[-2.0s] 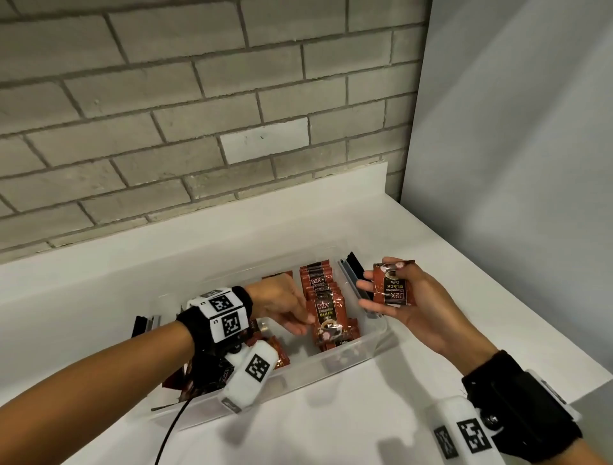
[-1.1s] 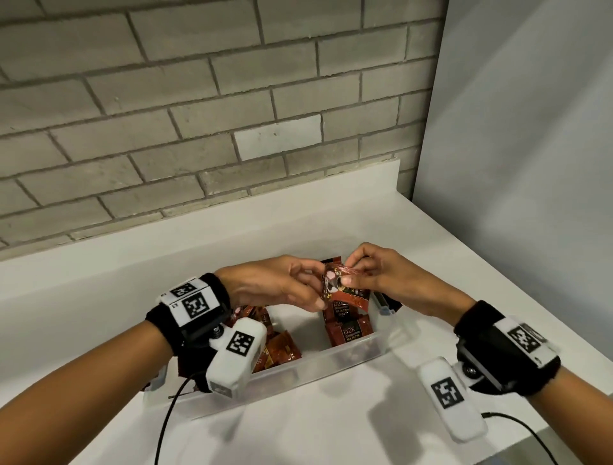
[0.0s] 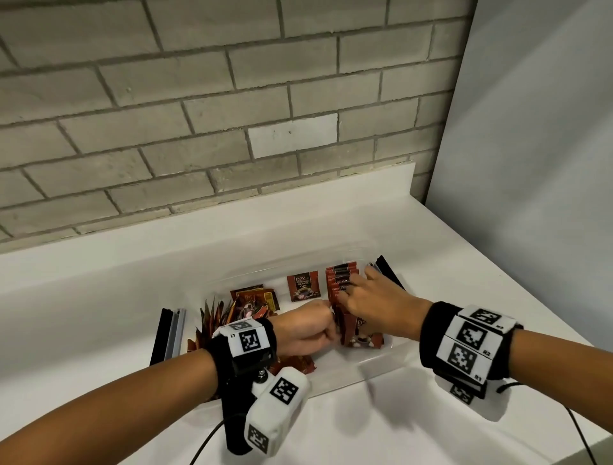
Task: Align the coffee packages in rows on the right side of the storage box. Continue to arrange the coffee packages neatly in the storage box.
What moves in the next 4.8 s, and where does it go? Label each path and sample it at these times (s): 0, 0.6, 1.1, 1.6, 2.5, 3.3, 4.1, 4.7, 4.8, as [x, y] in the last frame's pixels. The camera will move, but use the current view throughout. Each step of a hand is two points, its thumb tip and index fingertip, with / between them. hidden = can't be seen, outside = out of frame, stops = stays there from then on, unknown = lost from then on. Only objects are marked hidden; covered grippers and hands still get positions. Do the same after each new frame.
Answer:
bunch of red coffee packets: hidden hidden hidden hidden hidden hidden [231, 328] [217, 329] [224, 330]
left hand: [326, 341]/[346, 320] [331, 344]/[346, 324] [329, 341]/[343, 320] [314, 312]/[331, 297] [213, 375]/[227, 356] [210, 353]/[207, 337] [214, 319]/[214, 305] [217, 318]/[206, 304] [230, 322]/[226, 302]
right hand: [364, 324]/[351, 301] [368, 339]/[362, 298] [409, 360]/[389, 315] [354, 318]/[349, 302] [268, 383]/[273, 376] [267, 383]/[274, 369] [252, 315]/[250, 316] [262, 334]/[286, 323] [258, 342]/[273, 340]

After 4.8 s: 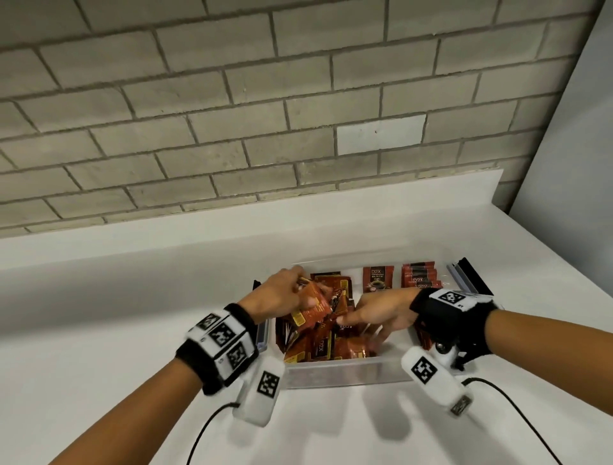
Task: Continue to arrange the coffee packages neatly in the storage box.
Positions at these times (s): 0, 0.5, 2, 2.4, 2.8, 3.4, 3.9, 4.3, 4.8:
bunch of red coffee packets: [310, 305] [319, 303] [411, 322] [401, 317] [398, 307] [404, 322] [422, 322] [444, 323] [443, 307]
left hand: [317, 298]/[312, 280] [322, 300]/[316, 281] [416, 304]/[418, 269] [405, 318]/[393, 278] [384, 303]/[367, 270] [386, 291]/[415, 306] [411, 303]/[398, 297] [437, 319]/[402, 286] [450, 319]/[434, 278]
right hand: [337, 322]/[347, 324] [350, 316]/[349, 319] [424, 314]/[412, 300] [425, 313]/[422, 293] [435, 304]/[429, 294] [406, 311]/[393, 297] [413, 317]/[405, 286] [439, 319]/[413, 296] [421, 305]/[411, 281]

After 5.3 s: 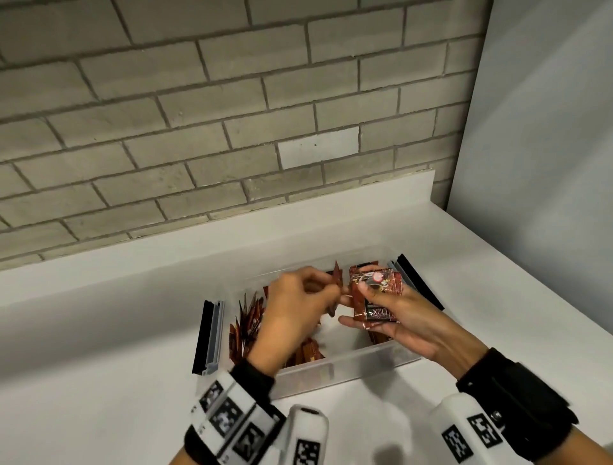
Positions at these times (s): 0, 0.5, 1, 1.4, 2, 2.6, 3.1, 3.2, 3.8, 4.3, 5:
bunch of red coffee packets: [376, 294] [416, 286] [415, 285] [416, 285] [414, 284] [390, 283] [399, 270] [393, 270] [390, 275] [403, 270] [390, 272]
red coffee packet: hidden hidden hidden hidden hidden [374, 278] [367, 306] [370, 306] [355, 275] [339, 296] [337, 285]
left hand: [336, 289]/[338, 284] [315, 294]/[315, 288] [318, 295]/[312, 293] [327, 290]/[320, 292] [324, 295]/[314, 292] [368, 275]/[364, 248] [358, 317]/[362, 294] [360, 318]/[361, 301] [343, 280]/[340, 278] [330, 305]/[324, 301] [328, 301]/[320, 300]
right hand: [358, 285]/[346, 278] [402, 274]/[392, 265] [402, 272]/[394, 262] [402, 273]/[393, 263] [402, 271]/[391, 266] [369, 284]/[363, 270] [372, 274]/[374, 258] [366, 278]/[372, 256] [365, 281]/[367, 260] [387, 254]/[383, 248] [384, 270]/[377, 251]

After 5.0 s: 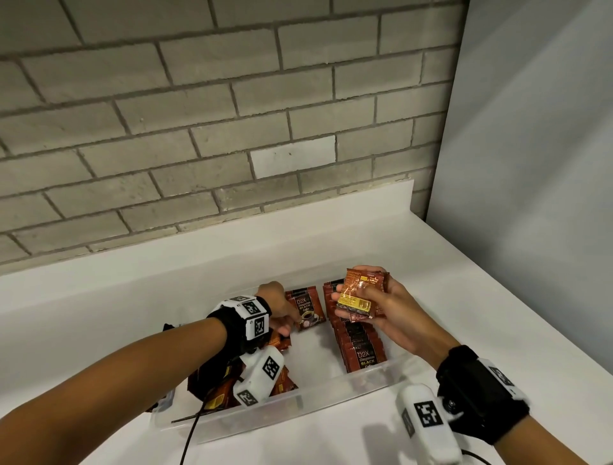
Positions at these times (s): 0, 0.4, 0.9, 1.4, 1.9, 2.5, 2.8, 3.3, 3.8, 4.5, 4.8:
red coffee packet: hidden hidden [336, 300] [302, 310] [302, 315] [307, 311] [308, 311] [310, 320] [310, 320] hidden hidden
left hand: [300, 321]/[292, 320] [308, 284]/[303, 295] [348, 281]/[341, 291] [296, 307]/[299, 310] [298, 321]/[291, 320] [301, 318]/[295, 327] [300, 313]/[293, 319] [337, 296]/[335, 281] [336, 299]/[342, 292] [294, 329]/[291, 325] [297, 321]/[295, 320]
right hand: [356, 291]/[349, 270] [347, 296]/[346, 275] [348, 283]/[336, 277] [355, 287]/[344, 272] [357, 281]/[350, 263] [357, 280]/[349, 262] [360, 280]/[349, 263] [348, 288]/[344, 271] [363, 267]/[342, 273] [376, 261]/[352, 269] [375, 262]/[353, 269]

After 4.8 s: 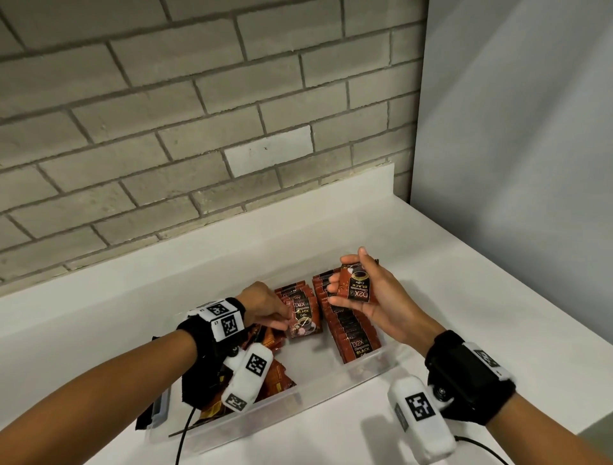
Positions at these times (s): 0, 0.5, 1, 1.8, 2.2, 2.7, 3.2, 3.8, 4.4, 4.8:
bunch of red coffee packets: [356, 282] [351, 280] [339, 280] [303, 322] [298, 322] [293, 311] hidden hidden hidden hidden
bunch of red and orange coffee packets: hidden hidden hidden hidden hidden hidden [232, 369] [208, 299] [147, 343] [151, 344]
left hand: [289, 318]/[286, 317] [291, 319]/[285, 314] [319, 286]/[316, 288] [304, 304]/[306, 296] [304, 314]/[304, 305] [242, 344]/[256, 339] [210, 319]/[219, 319] [215, 282]/[226, 274] [153, 327]/[158, 318] [159, 328]/[163, 320]
right hand: [359, 251]/[338, 259] [347, 277]/[341, 255] [336, 277]/[330, 264] [325, 289]/[326, 286] [291, 362]/[300, 373] [244, 393]/[266, 368] [235, 370]/[232, 372] [215, 302]/[198, 312] [222, 339]/[222, 346] [211, 343]/[223, 329]

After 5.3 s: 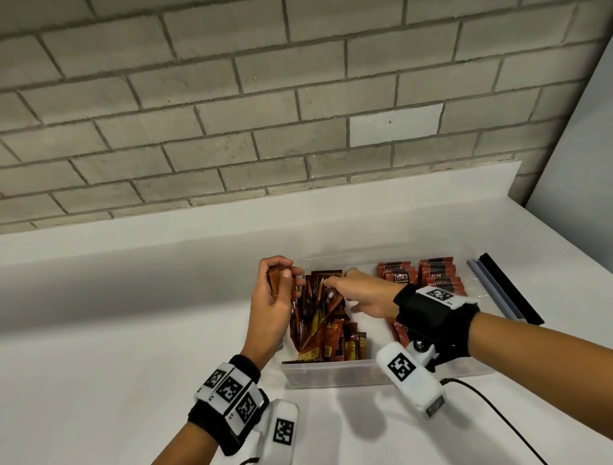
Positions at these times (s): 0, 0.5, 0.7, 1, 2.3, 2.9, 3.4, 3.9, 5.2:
bunch of red and orange coffee packets: [279, 281] [272, 279] [265, 278] [304, 259] [417, 320] [411, 323] [409, 321] [410, 317] [454, 251]
left hand: [287, 269]/[291, 262] [281, 267]/[285, 261] [275, 266]/[277, 259] [293, 252]/[285, 251] [421, 325]/[419, 290] [423, 334]/[414, 282] [407, 318]/[411, 279] [435, 312]/[433, 290] [459, 213]/[434, 209]
right hand: [322, 282]/[328, 287] [310, 298]/[327, 298] [321, 276]/[341, 286] [335, 263]/[336, 270] [426, 386]/[404, 271] [429, 385]/[398, 290] [440, 381]/[397, 293] [407, 384]/[388, 270] [456, 232]/[429, 213]

